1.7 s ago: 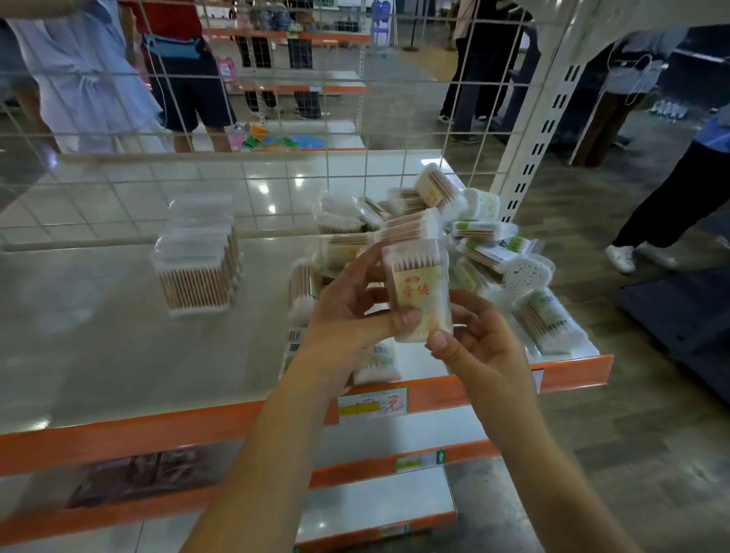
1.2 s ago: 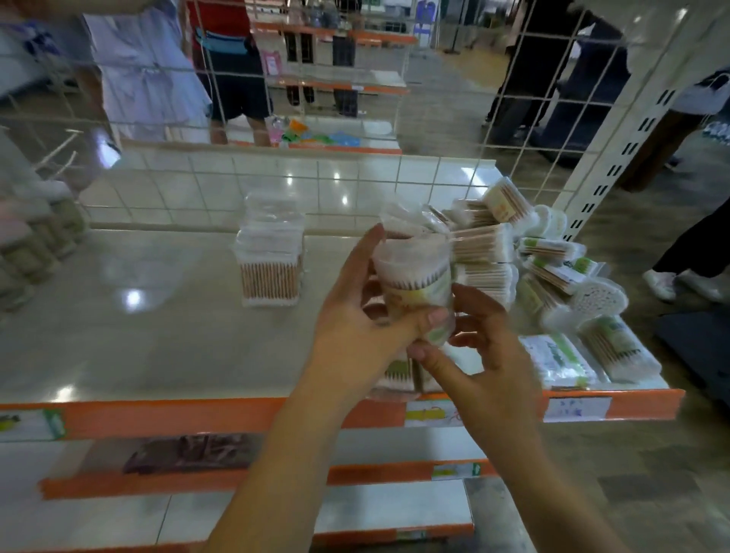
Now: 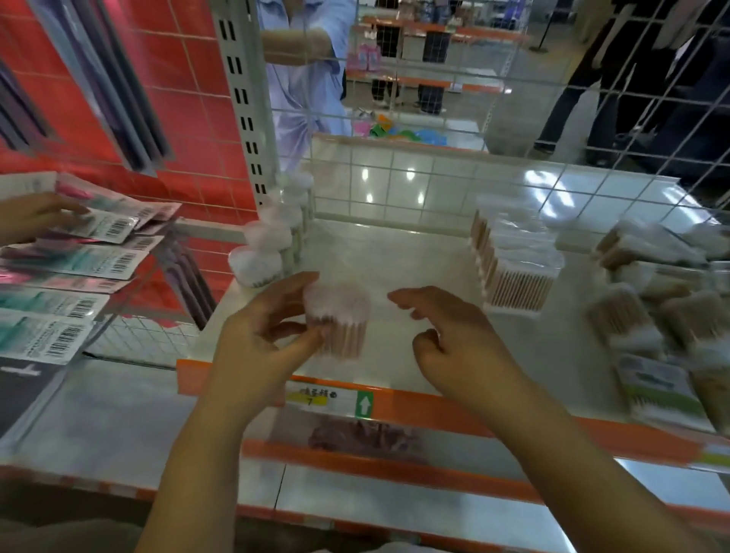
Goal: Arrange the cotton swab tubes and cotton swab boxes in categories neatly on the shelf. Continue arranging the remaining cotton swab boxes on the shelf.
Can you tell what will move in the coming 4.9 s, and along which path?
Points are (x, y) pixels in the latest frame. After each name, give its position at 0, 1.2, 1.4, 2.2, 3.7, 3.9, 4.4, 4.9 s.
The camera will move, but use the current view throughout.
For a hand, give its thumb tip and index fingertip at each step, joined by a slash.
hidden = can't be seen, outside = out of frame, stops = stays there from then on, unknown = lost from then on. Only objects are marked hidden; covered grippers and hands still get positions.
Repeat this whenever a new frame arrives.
heart-shaped cotton swab tube: (336, 320) (247, 319) stops
cotton swab tube with yellow label: (729, 408) (729, 408) (729, 408) (729, 408) outside outside outside outside
left hand: (338, 330)/(323, 274) (242, 329)/(226, 286) (234, 315)/(216, 271) (554, 334)/(547, 300) outside/(702, 373) outside outside (717, 384)/(684, 341)
right hand: (419, 329)/(380, 289) (366, 354)/(336, 318) (370, 348)/(341, 314) (562, 339)/(536, 315) outside outside outside outside

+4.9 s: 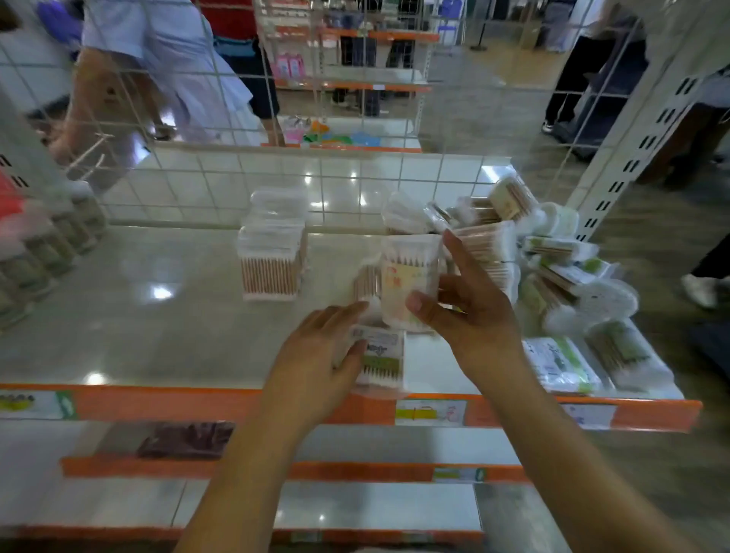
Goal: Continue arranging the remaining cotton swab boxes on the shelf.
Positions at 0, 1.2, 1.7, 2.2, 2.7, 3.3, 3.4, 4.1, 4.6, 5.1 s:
cotton swab tube with yellow label: (409, 282) (98, 234) (109, 211) (113, 206) stops
left hand: (364, 341)/(366, 304) (78, 328)/(101, 329) (87, 318)/(115, 316) (85, 315)/(109, 325) (86, 316)/(112, 324) (87, 308)/(105, 317) (90, 312)/(107, 308) (262, 311)/(274, 307) (372, 323)/(376, 320) (441, 266)/(449, 258)
right hand: (405, 301)/(444, 230) (96, 257)/(129, 217) (103, 230)/(132, 193) (111, 225)/(133, 185) (116, 224)/(137, 182) (127, 262)/(135, 225) (138, 273)/(143, 237) (289, 303)/(291, 275) (421, 318)/(414, 294) (497, 266)/(486, 243)

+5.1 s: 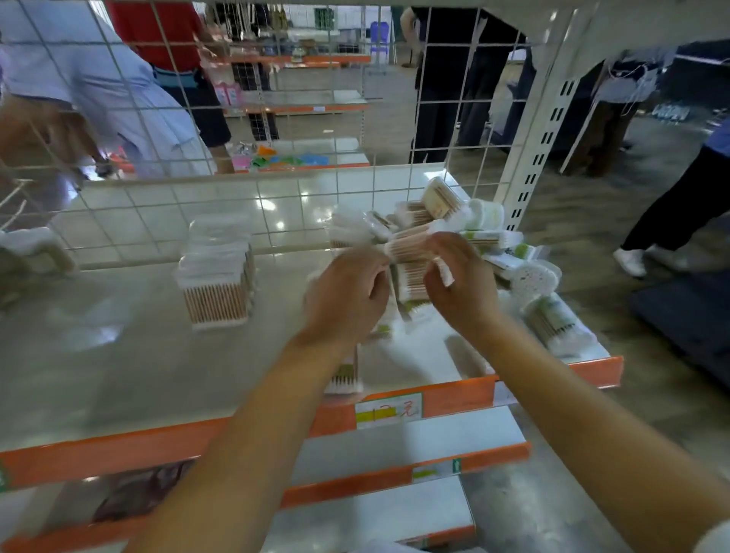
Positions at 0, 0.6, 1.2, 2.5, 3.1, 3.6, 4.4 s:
cotton swab tube with yellow label: (413, 243) (436, 240) (437, 239) (400, 309) (367, 307) (211, 277) (61, 282)
left hand: (381, 270)/(389, 262) (441, 263)/(435, 211) (439, 246)/(433, 208) (409, 282)/(404, 273) (367, 294)/(355, 269) (188, 262)/(174, 237) (13, 333)/(21, 315)
right hand: (432, 263)/(420, 244) (472, 260)/(454, 230) (473, 264)/(456, 238) (399, 332)/(418, 289) (372, 337)/(391, 286) (190, 315)/(178, 222) (22, 311)/(51, 247)

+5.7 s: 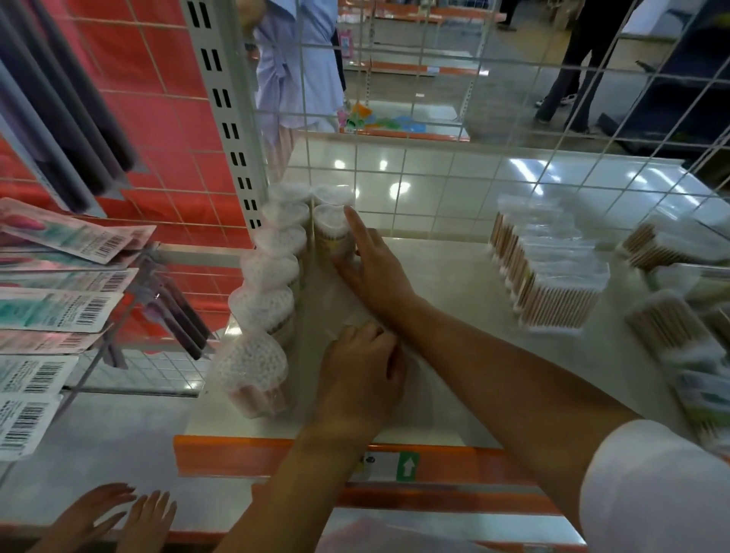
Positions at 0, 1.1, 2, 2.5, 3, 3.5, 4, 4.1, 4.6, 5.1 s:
left hand: (393, 350)/(392, 361) (390, 348)/(390, 352) (703, 360)/(663, 351) outside outside outside outside outside outside outside
right hand: (335, 253)/(348, 205) (382, 284)/(384, 246) outside/(726, 326) outside outside outside outside outside outside outside

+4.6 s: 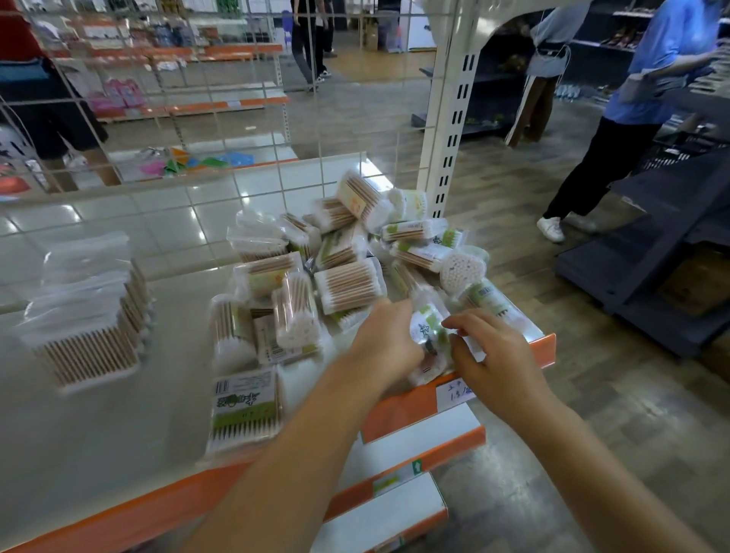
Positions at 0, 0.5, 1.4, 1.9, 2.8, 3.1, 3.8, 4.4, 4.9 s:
flat cotton swab pack with green label: (428, 334) (393, 318) (315, 296) (236, 359) (65, 373) (76, 365) stops
left hand: (413, 343)/(412, 318) (395, 335)/(386, 305) (312, 350)/(310, 295) (233, 380)/(209, 313) (59, 382)/(38, 347) (69, 368)/(37, 351) (66, 370)/(42, 359) (160, 357)/(163, 327) (285, 317)/(291, 314)
right hand: (455, 337)/(442, 325) (430, 319)/(445, 288) (300, 333)/(303, 286) (258, 362)/(218, 336) (104, 454)/(103, 403) (124, 455)/(117, 404) (104, 477)/(106, 433) (217, 397)/(206, 379) (294, 276)/(306, 269)

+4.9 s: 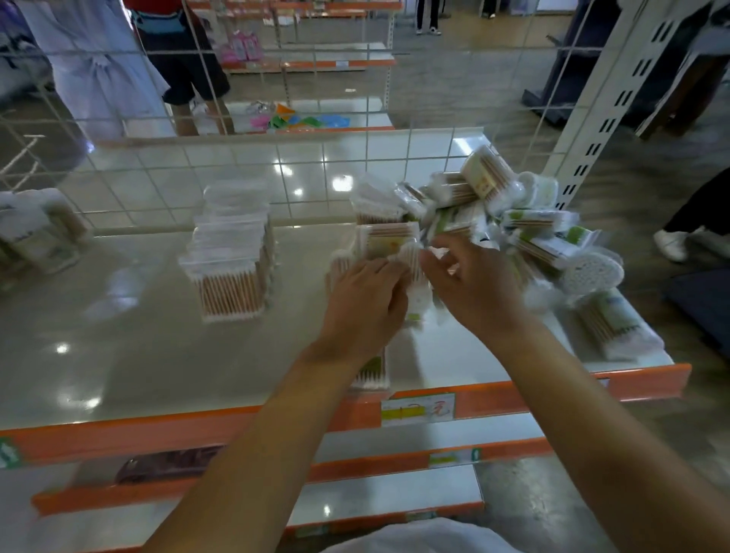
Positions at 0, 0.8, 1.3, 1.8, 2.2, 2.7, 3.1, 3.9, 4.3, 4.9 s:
heart-shaped cotton swab tube with yellow-green label: (415, 277) (410, 280) (404, 277) (411, 273) (417, 279) (410, 255) (396, 268) (406, 280) (401, 292) (369, 279)
left hand: (401, 282)/(403, 280) (383, 308)/(404, 277) (427, 295)/(413, 255) (417, 260)/(425, 229) (439, 279)/(427, 232) (363, 233)/(402, 263) (382, 243)/(395, 241) (388, 272)/(401, 254) (375, 275)/(385, 259) (413, 309)/(382, 266)
right hand: (419, 245)/(427, 240) (408, 261)/(414, 227) (445, 232)/(430, 247) (444, 258)/(429, 216) (434, 277)/(431, 233) (419, 305)/(448, 238) (427, 317)/(426, 268) (448, 280)/(404, 267) (407, 316)/(405, 267) (376, 332)/(393, 245)

